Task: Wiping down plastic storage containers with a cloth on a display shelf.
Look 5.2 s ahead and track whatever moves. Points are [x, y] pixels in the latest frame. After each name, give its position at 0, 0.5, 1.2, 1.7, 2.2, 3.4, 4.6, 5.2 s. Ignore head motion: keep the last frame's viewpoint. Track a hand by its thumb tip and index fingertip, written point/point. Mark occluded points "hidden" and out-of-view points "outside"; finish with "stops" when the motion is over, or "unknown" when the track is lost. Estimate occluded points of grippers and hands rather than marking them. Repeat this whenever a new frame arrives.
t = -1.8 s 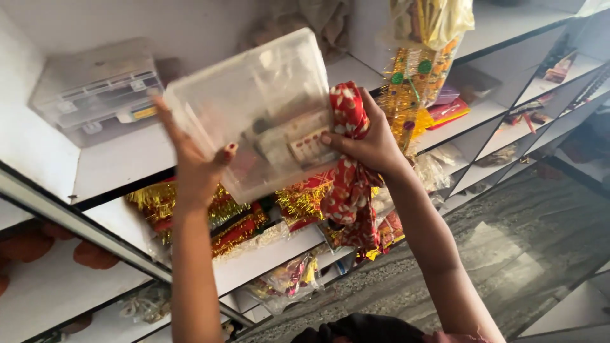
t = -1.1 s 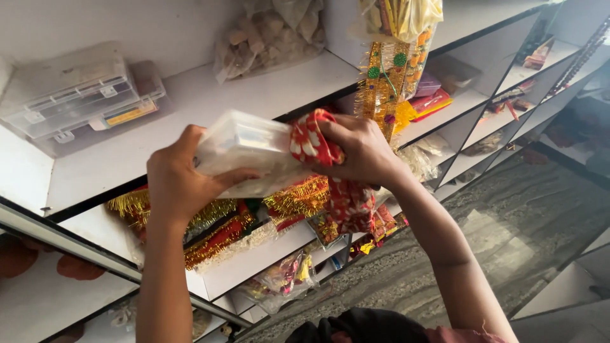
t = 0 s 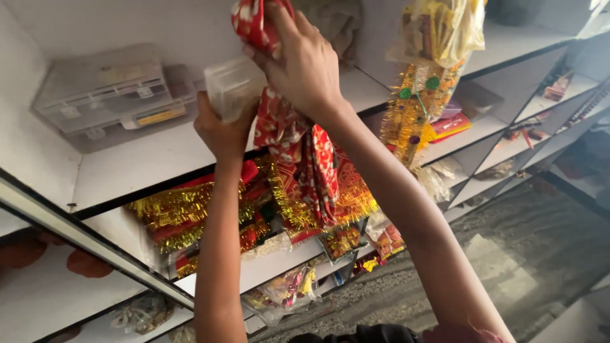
translucent plastic storage box: [236, 88] [260, 91] [253, 91] [258, 90] [260, 89] [261, 91] [202, 93] [237, 126]
red floral cloth: [291, 124] [317, 125] [305, 138] [308, 139] [316, 138] [323, 138] [276, 132] [323, 160]
left hand: [259, 98]/[223, 90] [260, 103]/[228, 95] [264, 106]/[229, 97] [261, 105]/[225, 96] [260, 107]/[224, 96] [258, 103]/[226, 96] [193, 112]/[174, 96] [191, 168]/[187, 150]
right hand: [251, 46]/outside [290, 23]/[298, 7] [284, 53]/[283, 35] [292, 46]/[291, 25] [298, 46]/[306, 32] [312, 44]/[310, 37] [258, 78]/[260, 61] [313, 118]/[325, 82]

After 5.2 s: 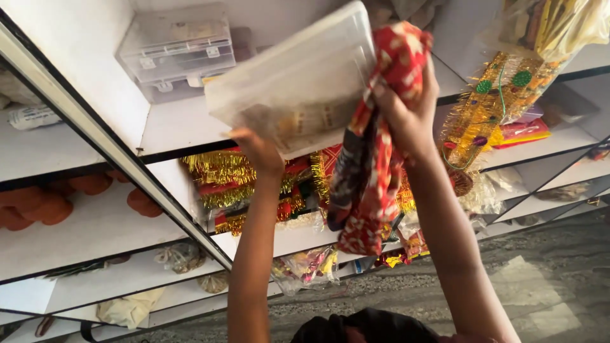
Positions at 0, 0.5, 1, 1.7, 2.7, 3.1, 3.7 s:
translucent plastic storage box: [297, 88] [343, 214] [317, 244] [274, 277] [303, 284] [332, 287] [541, 271]
red floral cloth: [379, 138] [458, 208] [391, 255] [334, 262] hidden hidden [287, 286]
left hand: [245, 123]/[244, 104] [252, 188]/[310, 174] [267, 255]/[274, 222] [259, 301]/[225, 265] [287, 304]/[284, 279] [302, 297]/[306, 294] [275, 278]/[280, 278]
right hand: [380, 91]/[402, 52] [409, 194]/[418, 174] [382, 275]/[372, 233] [332, 225]/[336, 207] [340, 269]/[330, 263] [370, 278]/[357, 270] [580, 302]/[564, 279]

